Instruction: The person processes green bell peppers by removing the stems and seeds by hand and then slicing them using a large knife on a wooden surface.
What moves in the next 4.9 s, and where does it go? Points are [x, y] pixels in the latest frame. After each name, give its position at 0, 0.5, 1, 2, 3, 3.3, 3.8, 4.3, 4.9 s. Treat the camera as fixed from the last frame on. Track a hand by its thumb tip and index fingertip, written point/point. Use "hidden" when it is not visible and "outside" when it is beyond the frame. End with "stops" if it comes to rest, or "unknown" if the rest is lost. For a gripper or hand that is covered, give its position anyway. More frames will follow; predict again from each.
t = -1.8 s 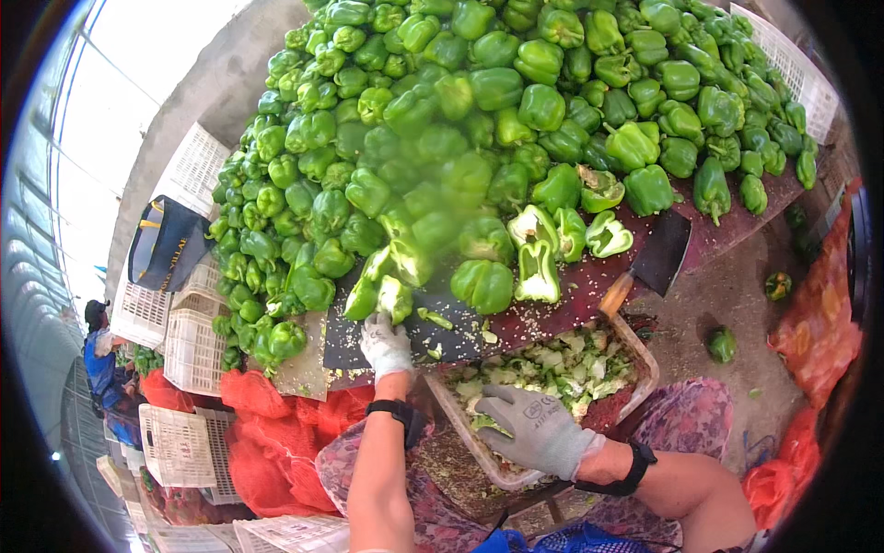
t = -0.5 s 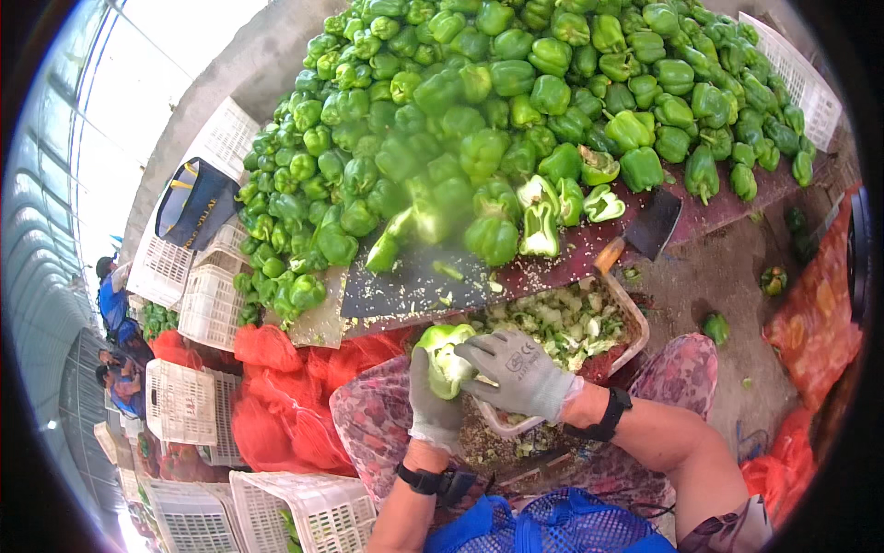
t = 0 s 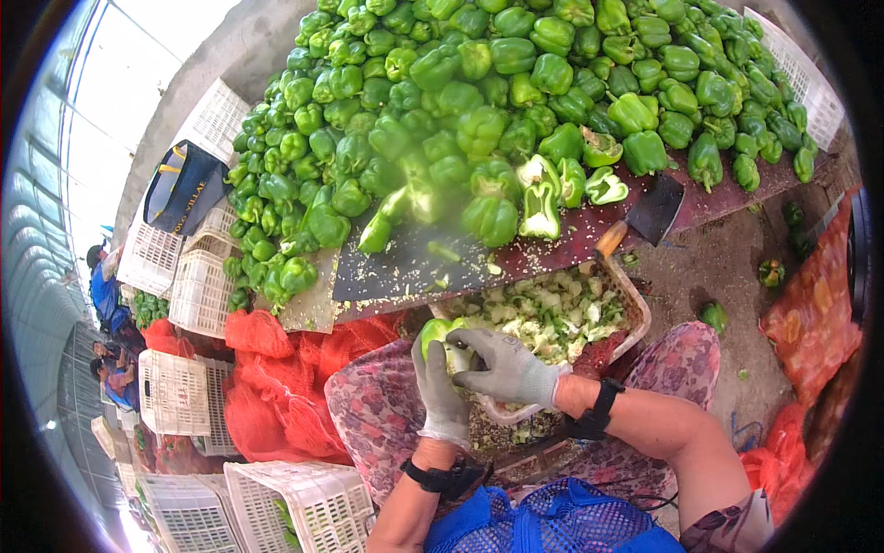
wide green pepper half: [447, 343] [460, 357] [465, 355] [470, 338] [220, 450] hidden hidden hidden hidden
left hand: [426, 344]/[434, 328] [447, 346]/[456, 333] [447, 338]/[464, 335] [459, 339]/[466, 323] [229, 460]/[197, 446] [251, 421]/[220, 404] [436, 269]/[436, 251] [431, 263]/[433, 255] [223, 425]/[198, 422]
right hand: [459, 378]/[454, 339] [470, 394]/[462, 372] [482, 388]/[473, 367] [520, 298]/[527, 270] [533, 257]/[497, 274] [556, 231]/[520, 241] [621, 208]/[585, 212] [611, 203]/[575, 210] [644, 182]/[609, 180]

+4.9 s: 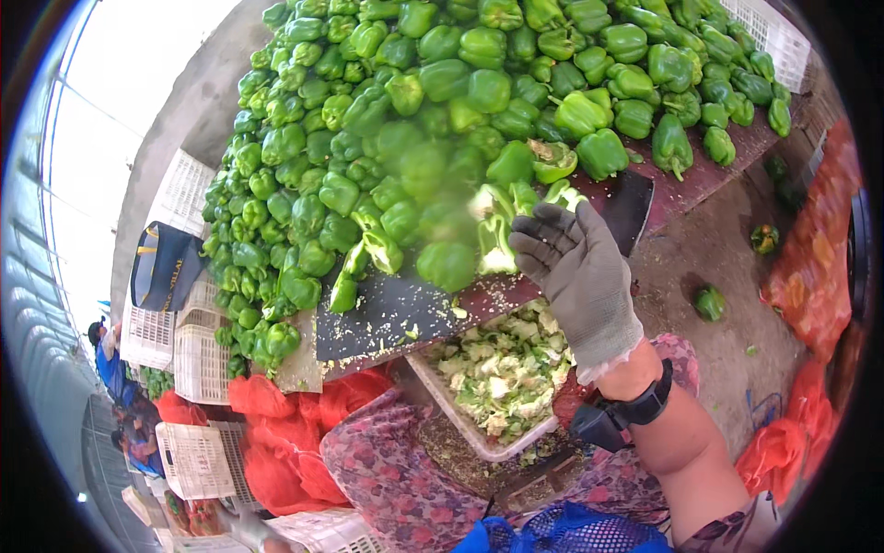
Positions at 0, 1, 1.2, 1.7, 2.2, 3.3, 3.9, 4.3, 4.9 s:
round split green pepper: [447, 265] [444, 287] [431, 304] [399, 345] [414, 363] [422, 383] [437, 395] [443, 407] [420, 390]
left hand: [237, 496]/[214, 495] [439, 282]/[428, 280] [424, 304]/[418, 299] [368, 341]/[391, 324] [392, 350]/[410, 338] [418, 366]/[416, 356] [421, 377]/[435, 369] [428, 384]/[437, 376] [389, 383]/[402, 371]
right hand: [586, 205]/[545, 212] [443, 327]/[456, 277] [438, 330]/[438, 281] [449, 289]/[461, 264] [430, 384]/[415, 346] [430, 418]/[425, 373] [442, 424]/[437, 394] [450, 436]/[455, 416] [467, 348]/[482, 318]

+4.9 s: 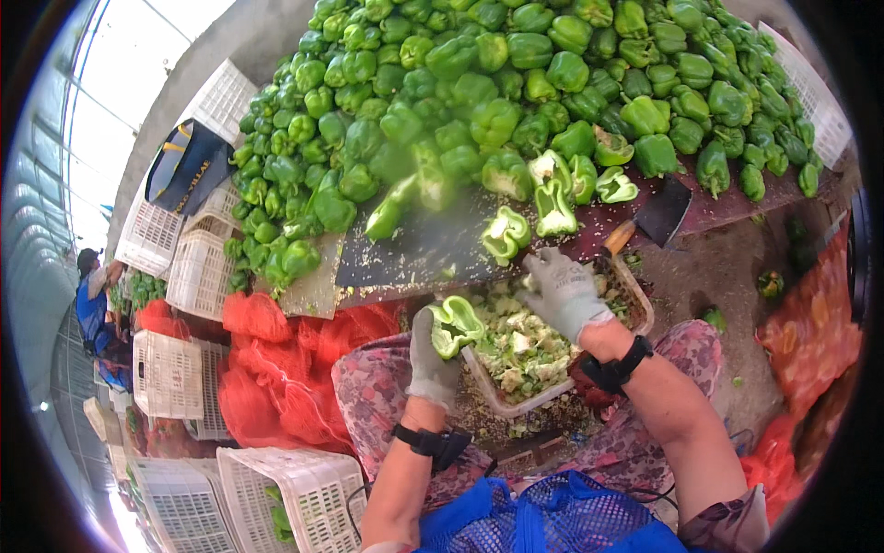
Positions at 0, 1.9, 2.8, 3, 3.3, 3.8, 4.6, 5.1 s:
round split green pepper: [454, 326] [307, 365] hidden hidden hidden hidden hidden hidden
lobed green pepper half: [506, 235] [506, 235] [457, 311] [467, 322] [466, 326] [462, 344] [460, 336] [470, 323]
left hand: [425, 312]/[439, 304] [345, 361]/[308, 335] [407, 295]/[451, 286] [436, 304]/[466, 294] [440, 311]/[465, 303] [439, 323]/[464, 318] [429, 320]/[442, 313] [464, 323]/[456, 305]
right hand: [514, 291]/[531, 268] [500, 278]/[500, 257] [496, 328]/[483, 311] [489, 353]/[479, 314] [476, 357]/[471, 314] [470, 376]/[462, 340] [498, 314]/[509, 296] [474, 335]/[488, 329]

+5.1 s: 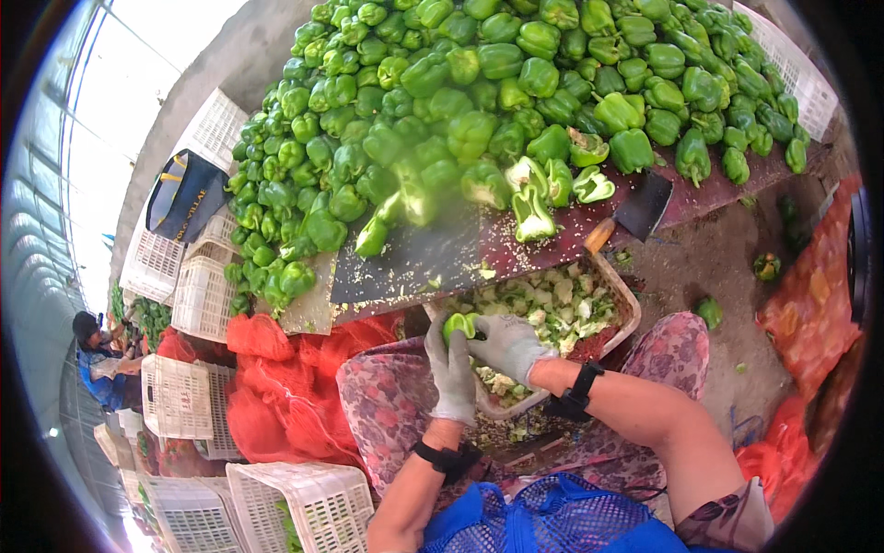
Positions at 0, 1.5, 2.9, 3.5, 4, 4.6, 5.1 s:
lobed green pepper half: [460, 329] [419, 324] hidden hidden hidden hidden hidden
long green pepper half: [533, 216] [533, 216] [483, 340] [452, 347] [442, 353] [451, 357] [436, 352]
left hand: [450, 328]/[443, 312] [419, 327]/[392, 305] [457, 324]/[464, 310] [423, 333]/[445, 329] [406, 338]/[435, 326] [416, 337]/[448, 326] [453, 355]/[418, 320]
right hand: [461, 340]/[476, 333] [496, 287]/[501, 277] [481, 383]/[468, 355] [467, 370]/[471, 352] [460, 357]/[468, 339] [454, 369]/[459, 364] [478, 349]/[475, 342]

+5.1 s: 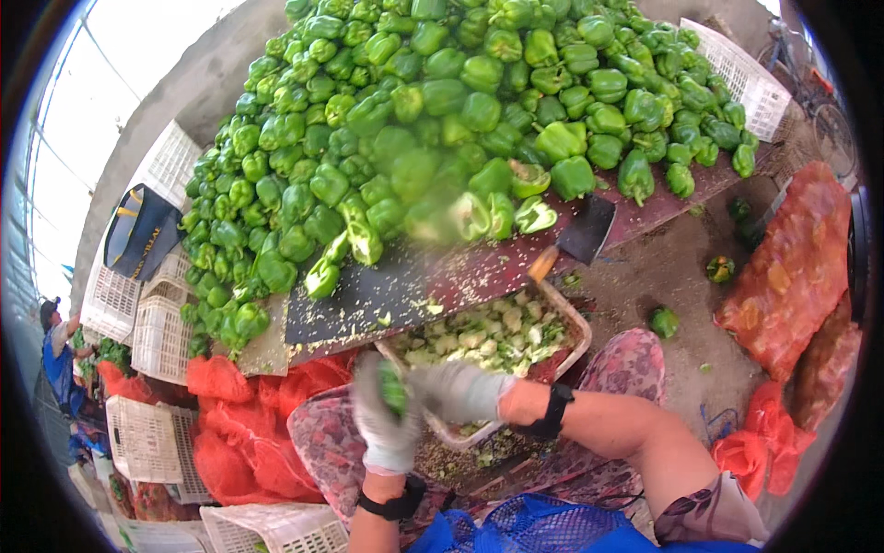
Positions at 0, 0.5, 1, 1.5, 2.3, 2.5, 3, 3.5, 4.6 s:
small green pepper half: [535, 216] [536, 206] [483, 252] [400, 366] [382, 405] [264, 458] hidden hidden hidden
green pepper half with white core: [468, 217] [468, 217] [468, 217] [468, 217] [468, 217] [468, 217] [481, 221] [405, 362] [391, 397]
left hand: [409, 390]/[371, 358] [210, 501]/[179, 494] [282, 435]/[251, 416] [380, 364]/[411, 348] [354, 396]/[360, 383] [251, 453]/[249, 439] [231, 491]/[201, 491] [431, 381]/[384, 335] [361, 379]/[392, 370]
right hand: [434, 382]/[430, 375] [523, 236]/[527, 217] [482, 276]/[487, 264] [423, 401]/[415, 394] [423, 348]/[420, 338] [445, 318]/[440, 301] [476, 252]/[476, 239] [407, 359]/[402, 344] [412, 432]/[403, 407]

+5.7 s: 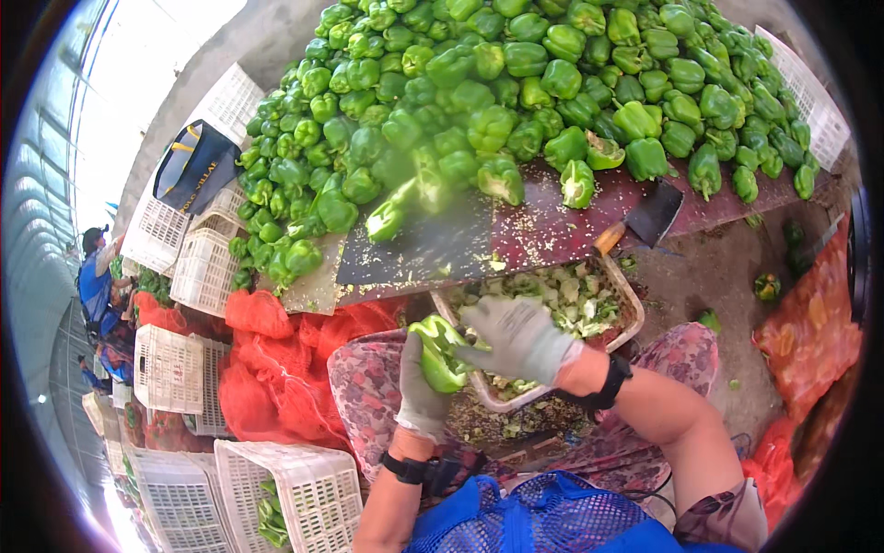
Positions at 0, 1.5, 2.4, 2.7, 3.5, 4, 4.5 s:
green pepper half with white core: [441, 353] [455, 348] [236, 398] hidden hidden hidden hidden
narrow green pepper half: [577, 184] [577, 184] [577, 184] [569, 189] [449, 345] [441, 345] [437, 362]
left hand: [406, 333]/[436, 321] [439, 341]/[429, 314] [269, 403]/[219, 388] [240, 459]/[205, 460] [438, 329]/[451, 319] [436, 333]/[433, 326] [427, 345]/[443, 335]
right hand: [468, 343]/[484, 314] [451, 349]/[461, 335] [585, 181]/[592, 139] [589, 192]/[591, 161] [472, 371]/[452, 340] [460, 376]/[451, 342] [455, 385]/[448, 355]

